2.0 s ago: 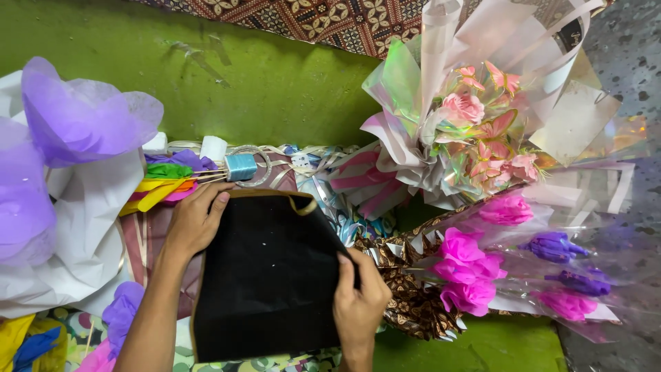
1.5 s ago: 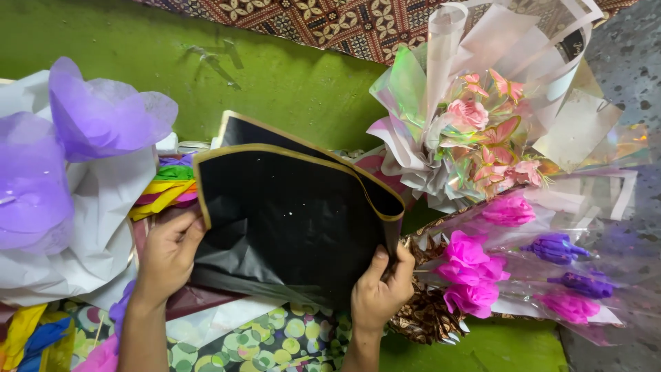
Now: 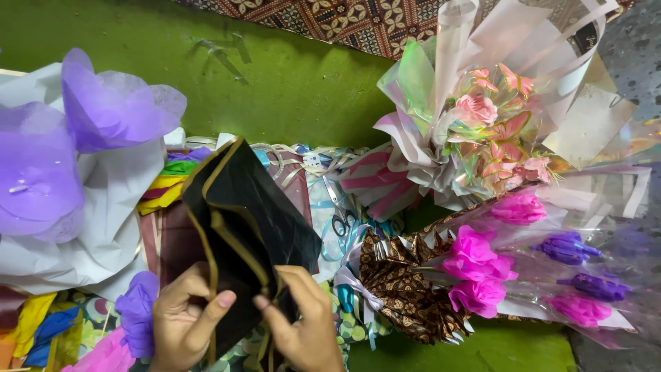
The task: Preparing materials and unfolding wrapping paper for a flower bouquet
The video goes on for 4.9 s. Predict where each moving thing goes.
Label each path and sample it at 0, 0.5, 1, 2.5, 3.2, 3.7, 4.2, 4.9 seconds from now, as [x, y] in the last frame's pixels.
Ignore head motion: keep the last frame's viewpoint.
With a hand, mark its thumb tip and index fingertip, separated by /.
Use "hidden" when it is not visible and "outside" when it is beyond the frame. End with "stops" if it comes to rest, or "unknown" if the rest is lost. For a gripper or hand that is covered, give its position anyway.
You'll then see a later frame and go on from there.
black wrapping paper with gold border: [248, 243] [206, 190] [229, 169] [224, 167] [210, 171] [286, 191] [293, 198] [257, 202]
right hand: [268, 301]/[269, 276] [374, 153]/[369, 140] [386, 84]/[396, 81] [413, 173]/[437, 176] [311, 292]/[321, 267] [409, 268]/[415, 254] [304, 346]/[308, 345] [312, 226]/[355, 199]

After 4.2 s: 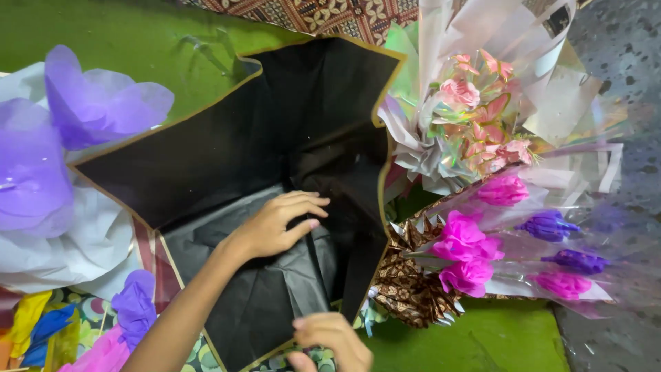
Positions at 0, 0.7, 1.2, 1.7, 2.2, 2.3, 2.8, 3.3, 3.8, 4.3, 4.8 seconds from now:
black wrapping paper with gold border: [284, 191] [249, 198] [239, 201] [239, 200] [237, 199] [238, 199] [223, 203] [222, 200] [230, 186] stops
left hand: [316, 220]/[324, 216] [229, 249]/[211, 218] [214, 252]/[198, 223] [196, 261]/[194, 237] [165, 366]/[187, 280] [140, 347]/[172, 273] [130, 290]/[135, 276] [138, 293]/[138, 276] [193, 278]/[196, 277] [184, 255]/[162, 253] [183, 241]/[173, 238]
right hand: [300, 332]/[304, 331] [304, 218]/[345, 191] [278, 341]/[261, 273] [291, 288]/[285, 272] [318, 241]/[319, 251] [319, 239]/[321, 248] [332, 312]/[328, 269] [328, 264]/[326, 269] [309, 258]/[333, 231] [323, 246]/[323, 254] [264, 279]/[271, 260]

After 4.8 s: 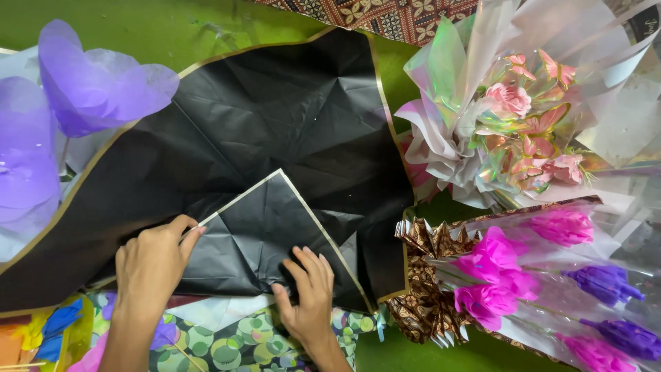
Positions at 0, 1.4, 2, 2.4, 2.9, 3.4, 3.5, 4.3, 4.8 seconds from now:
black wrapping paper with gold border: [253, 181] [261, 171] [256, 167] [257, 169] [261, 162] [257, 160] [256, 162] [255, 166] [250, 174]
left hand: [201, 232]/[190, 228] [181, 222]/[172, 229] [182, 247]/[176, 242] [278, 270]/[272, 237] [267, 260]/[266, 225] [221, 252]/[216, 216] [222, 254]/[217, 218] [221, 259]/[215, 223] [221, 259]/[215, 225]
right hand: [281, 277]/[289, 257] [342, 239]/[344, 248] [327, 223]/[331, 228] [329, 226]/[333, 222] [290, 270]/[296, 236] [300, 263]/[312, 229] [300, 264]/[312, 231] [344, 129]/[365, 111] [364, 134]/[361, 119]

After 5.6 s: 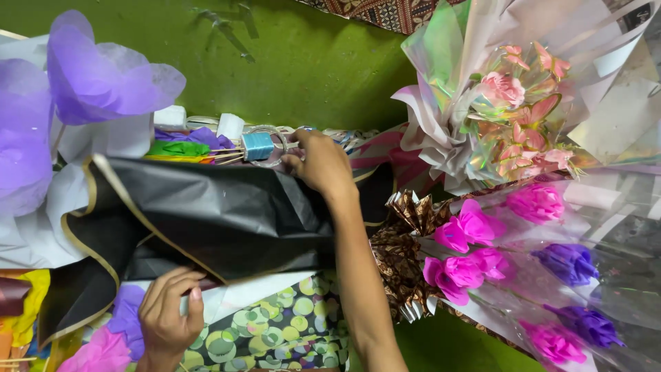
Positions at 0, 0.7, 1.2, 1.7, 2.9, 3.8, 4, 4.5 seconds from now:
black wrapping paper with gold border: [222, 222] [226, 251] [223, 254] [230, 264] [224, 259] [222, 254] [222, 254] [232, 250]
roll of clear tape: [271, 146] [294, 160] [265, 297] [265, 297] [265, 297] [273, 299] [270, 303] [264, 320]
black-handled scissors: hidden hidden hidden [348, 199] [340, 187] hidden hidden hidden
left hand: [196, 287]/[190, 286] [211, 308]/[205, 303] [213, 312]/[204, 306] [225, 315]/[210, 301] [225, 311]/[204, 339] [226, 302]/[221, 298] [226, 301]/[218, 305] [229, 289]/[223, 292]
right hand: [286, 163]/[290, 146] [297, 189]/[302, 186] [295, 272]/[293, 259] [299, 212]/[318, 215] [342, 201]/[344, 197] [269, 335]/[276, 314] [267, 331]/[274, 319] [244, 343]/[275, 312]

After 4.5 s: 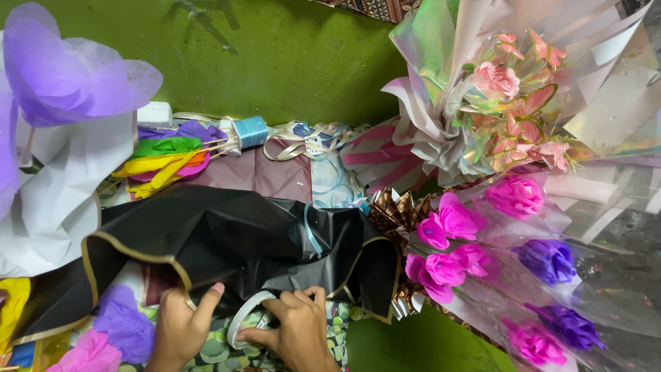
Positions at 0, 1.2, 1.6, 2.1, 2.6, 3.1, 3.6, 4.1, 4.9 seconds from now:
black wrapping paper with gold border: [222, 248] [237, 180] [237, 186] [243, 178] [243, 171] [242, 173] [229, 169] [238, 166] [238, 166]
roll of clear tape: [253, 318] [232, 237] stops
pink and purple bouquet in batik wrap: [465, 249] [465, 249] [465, 249] [465, 249] [465, 249] [465, 249] [465, 249] [495, 253] [504, 256]
left hand: [219, 288]/[214, 291] [231, 243]/[226, 209] [240, 261]/[225, 223] [233, 263]/[217, 226] [202, 252]/[193, 216] [178, 247]/[162, 214] [221, 251]/[217, 227] [230, 251]/[228, 232] [229, 251]/[228, 232]
right hand: [234, 342]/[266, 310] [281, 219]/[302, 199] [282, 170]/[293, 147] [247, 231]/[256, 200] [254, 229]/[261, 197] [296, 233]/[299, 203] [296, 245]/[302, 214] [419, 270]/[414, 266] [425, 251]/[430, 243]

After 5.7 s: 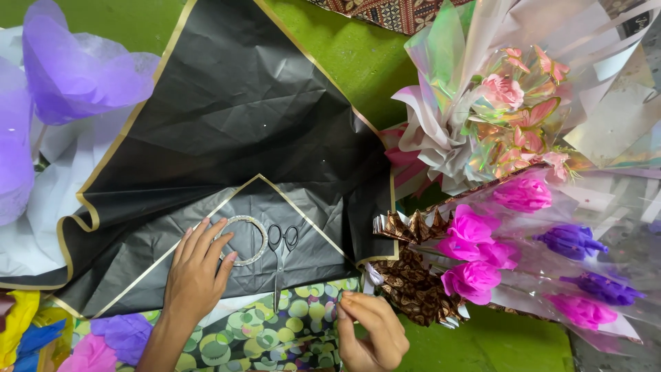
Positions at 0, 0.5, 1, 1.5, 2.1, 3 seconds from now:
roll of clear tape: [242, 240] [238, 240] [228, 224] [248, 230] [267, 189] [286, 173]
black-handled scissors: [280, 258] [280, 258] [286, 252] [286, 218] [339, 231] hidden
left hand: [234, 254]/[232, 235] [252, 266]/[240, 233] [207, 243]/[220, 244] [210, 238]/[227, 245] [222, 199]/[233, 210] [273, 175]/[274, 159]
right hand: [338, 303]/[343, 300] [289, 255]/[266, 236] [310, 240]/[287, 221] [300, 239]/[304, 228] [319, 259]/[321, 253] [279, 192]/[292, 195]

